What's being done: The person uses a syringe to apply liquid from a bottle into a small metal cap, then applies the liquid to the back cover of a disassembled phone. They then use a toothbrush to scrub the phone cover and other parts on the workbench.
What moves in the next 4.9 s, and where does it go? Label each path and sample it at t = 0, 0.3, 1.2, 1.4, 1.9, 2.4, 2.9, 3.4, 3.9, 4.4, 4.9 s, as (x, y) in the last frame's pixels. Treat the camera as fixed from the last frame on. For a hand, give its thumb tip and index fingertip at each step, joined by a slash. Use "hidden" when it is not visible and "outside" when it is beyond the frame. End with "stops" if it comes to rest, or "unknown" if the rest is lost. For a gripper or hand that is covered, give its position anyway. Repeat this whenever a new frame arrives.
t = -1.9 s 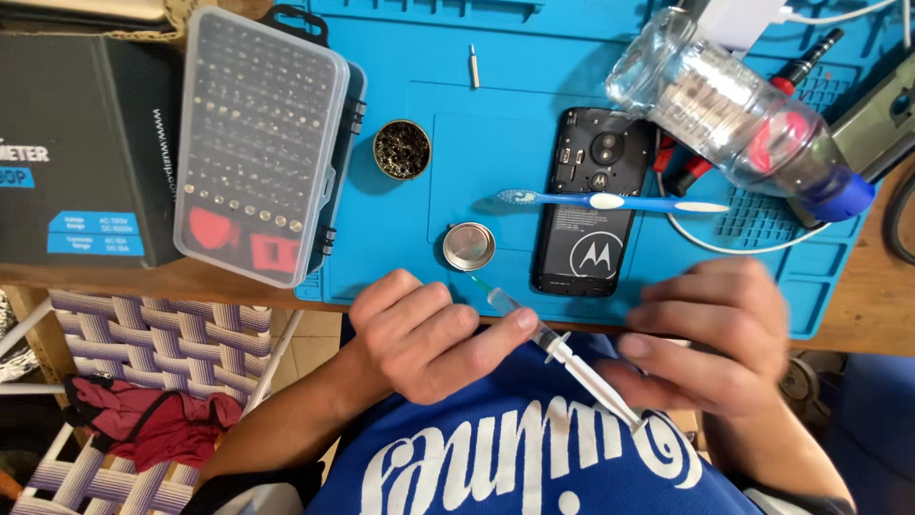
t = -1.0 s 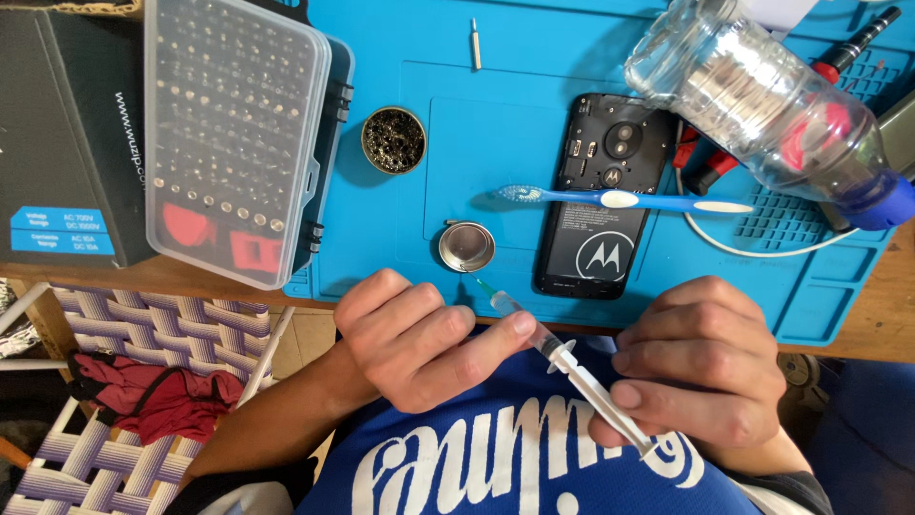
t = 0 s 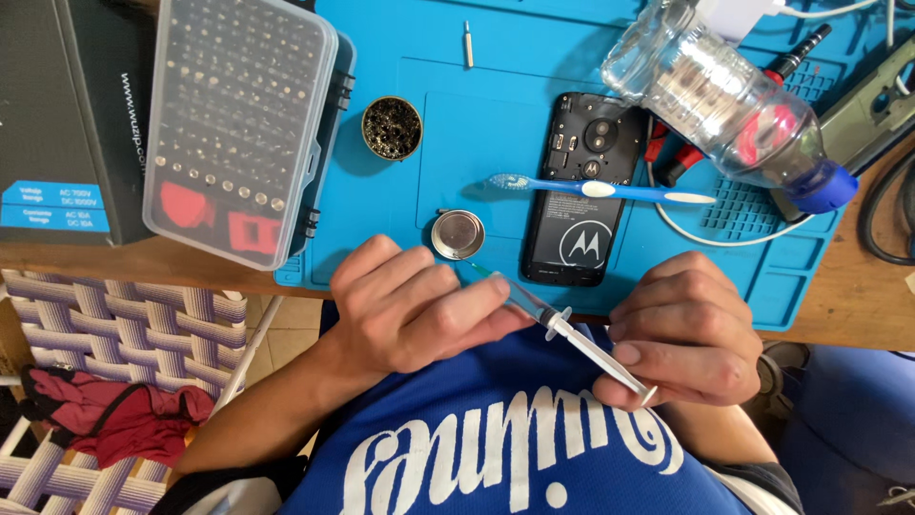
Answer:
left hand: (535, 310)/(497, 281) (537, 312)/(499, 263) (536, 305)/(506, 282) (530, 302)/(507, 279) (530, 304)/(509, 278) (529, 303)/(509, 274) (530, 301)/(509, 277) (529, 303)/(509, 275) (527, 302)/(512, 271) stops
right hand: (603, 389)/(627, 352) (611, 397)/(631, 353) (606, 370)/(644, 339) (617, 377)/(655, 341) (625, 369)/(648, 331) (627, 369)/(648, 332) (628, 373)/(649, 334) (632, 374)/(652, 338) stops

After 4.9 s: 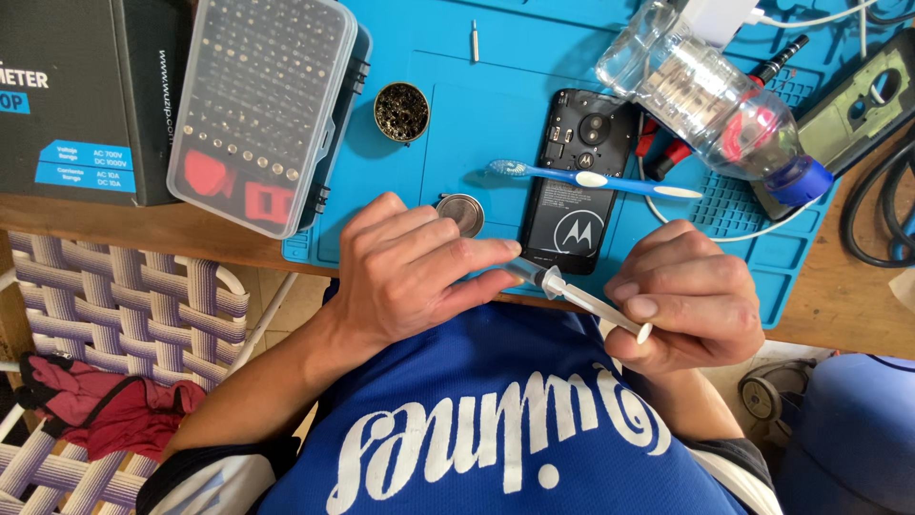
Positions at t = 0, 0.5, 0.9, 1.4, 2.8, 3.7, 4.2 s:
clear syringe with green needle: (553, 283) (554, 283) (554, 284) (556, 282) (560, 295) (573, 291) (546, 278)
left hand: (522, 272)/(514, 243) (522, 273)/(515, 241) (522, 274)/(515, 242) (523, 268)/(512, 244) (524, 261)/(501, 257) (498, 288)/(510, 285) (495, 256)/(513, 252)
right hand: (617, 339)/(641, 307) (618, 340)/(644, 307) (621, 342)/(644, 308) (624, 329)/(645, 298) (563, 313)/(578, 290) (574, 288)/(591, 293) (547, 283)/(564, 291)

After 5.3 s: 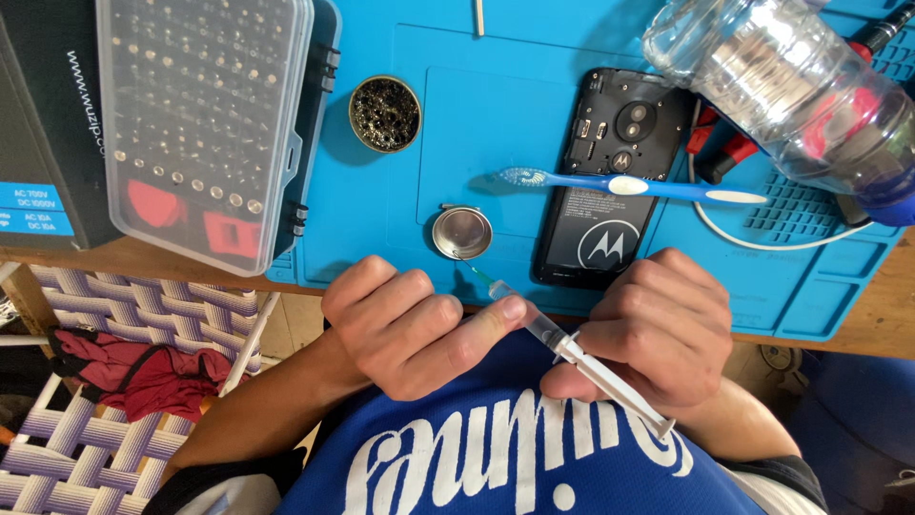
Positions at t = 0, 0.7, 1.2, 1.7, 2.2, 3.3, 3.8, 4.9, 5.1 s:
clear syringe with green needle: (566, 346) (566, 339) (566, 339) (566, 341) (566, 341) (567, 343) (661, 339) (687, 318) (707, 317)
small round metal cap: (462, 233) (462, 233) (462, 233) (462, 233) (462, 233) (462, 233) (462, 233) (465, 275) (472, 279)
left hand: (528, 308)/(513, 298) (526, 300)/(514, 288) (525, 303)/(514, 286) (524, 302)/(512, 286) (526, 297)/(509, 286) (527, 294)/(509, 286) (468, 276)/(460, 229) (499, 294)/(455, 223) (510, 313)/(461, 229)
right hand: (555, 388)/(580, 339) (572, 366)/(584, 339) (569, 363)/(587, 342) (568, 365)/(586, 344) (569, 362)/(586, 344) (572, 364)/(590, 343) (685, 361)/(675, 337) (723, 340)/(704, 316) (738, 344)/(723, 312)

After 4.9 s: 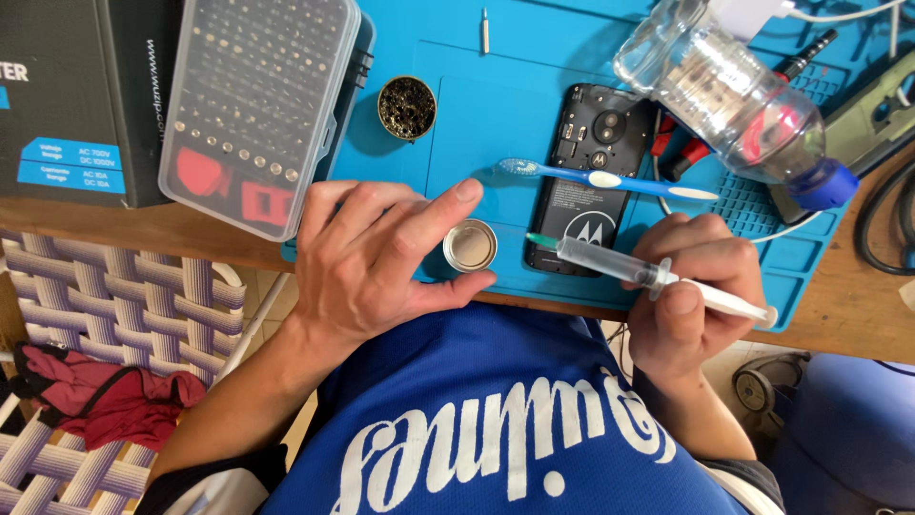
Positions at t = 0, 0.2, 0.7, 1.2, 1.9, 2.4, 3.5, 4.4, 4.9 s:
clear syringe with green needle: (655, 276) (670, 270) (685, 267) (685, 275) (685, 295) (803, 303) (831, 329) outside (903, 312)
small round metal cap: (469, 245) (476, 241) (482, 185) (470, 174) stops
clear plastic bottle with blue cap: (732, 103) (732, 103) (732, 103) (732, 103) (732, 103) (732, 103) (732, 103) (766, 120) outside
left hand: (498, 260)/(466, 189) (509, 270)/(472, 186) (501, 196)/(486, 150) (473, 183)/(483, 127) (466, 188)/(493, 130) (526, 245)/(515, 225) (600, 197)/(595, 179) (726, 91)/outside (580, 20)/outside
right hand: (682, 284)/(669, 280) (693, 281)/(683, 272) (710, 279)/(719, 264) (813, 383)/(694, 270) (786, 388)/(699, 291) outside/(809, 308) outside/(823, 339) outside outside/(907, 318)

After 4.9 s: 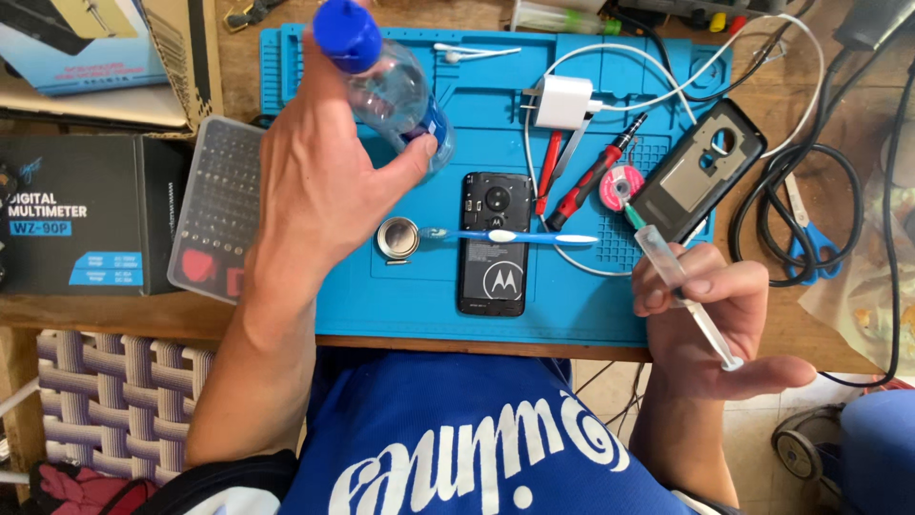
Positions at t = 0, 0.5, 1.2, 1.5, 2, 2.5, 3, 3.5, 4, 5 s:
clear syringe with green needle: (683, 293) (666, 294) (665, 310) (643, 299) (627, 299) (678, 299) (749, 295) (692, 317) (466, 343) (433, 343)
clear plastic bottle with blue cap: (389, 93) (461, 58) (442, 106) (451, 59) (389, 21) (383, 44) stops
black phone back cover: (696, 172) (696, 172) (696, 172) (696, 172) (696, 172) (696, 172) (696, 172) (621, 221) (463, 227) (428, 280)
left hand: (430, 136)/(346, 40) (477, 115)/outside (508, 137)/outside (480, 119)/(426, 8) (415, 66)/outside (429, 100)/outside (578, 243)/(576, 272) (569, 296)/(570, 311) (295, 304)/(380, 192) (296, 218)/(423, 186)
right hand: (811, 378)/(691, 298) (789, 380)/(676, 299) (694, 392)/(634, 316) (685, 383)/(616, 307) (707, 386)/(617, 312) (797, 389)/(673, 304) (895, 399)/(751, 300) (839, 427)/(703, 325) (626, 466)/(476, 356) (516, 430)/(453, 349)

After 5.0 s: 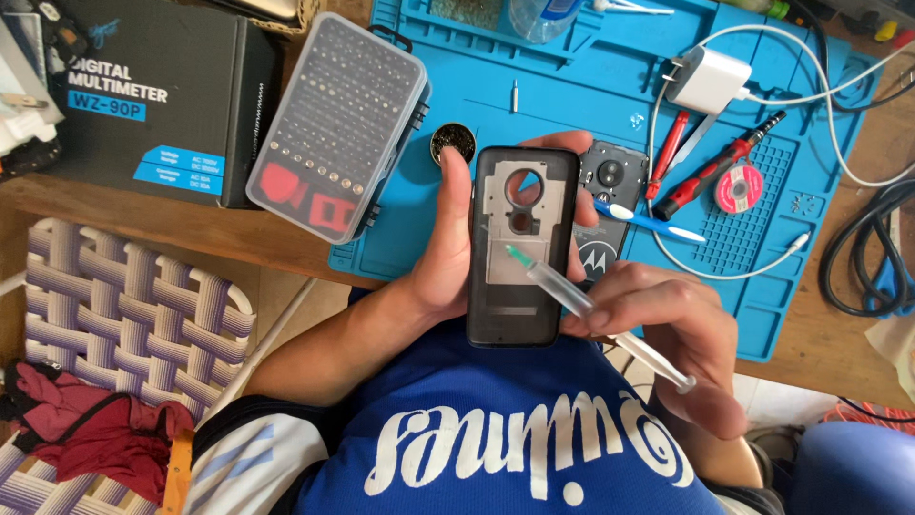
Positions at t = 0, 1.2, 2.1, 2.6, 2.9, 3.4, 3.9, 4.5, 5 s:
clear syringe with green needle: (598, 316) (599, 352) (620, 365) (656, 360) (656, 354) (657, 348) (662, 357) (678, 348) (663, 346)
left hand: (446, 149)/(583, 142) (456, 150)/(585, 142) (457, 152)/(583, 137) (461, 151)/(584, 137) stops
right hand: (740, 427)/(598, 325) (739, 440)/(597, 369) (761, 448)/(619, 386) (811, 449)/(653, 378) (815, 442)/(651, 372) (828, 421)/(656, 364) (819, 430)/(658, 377) (829, 440)/(672, 364) (805, 441)/(659, 364)

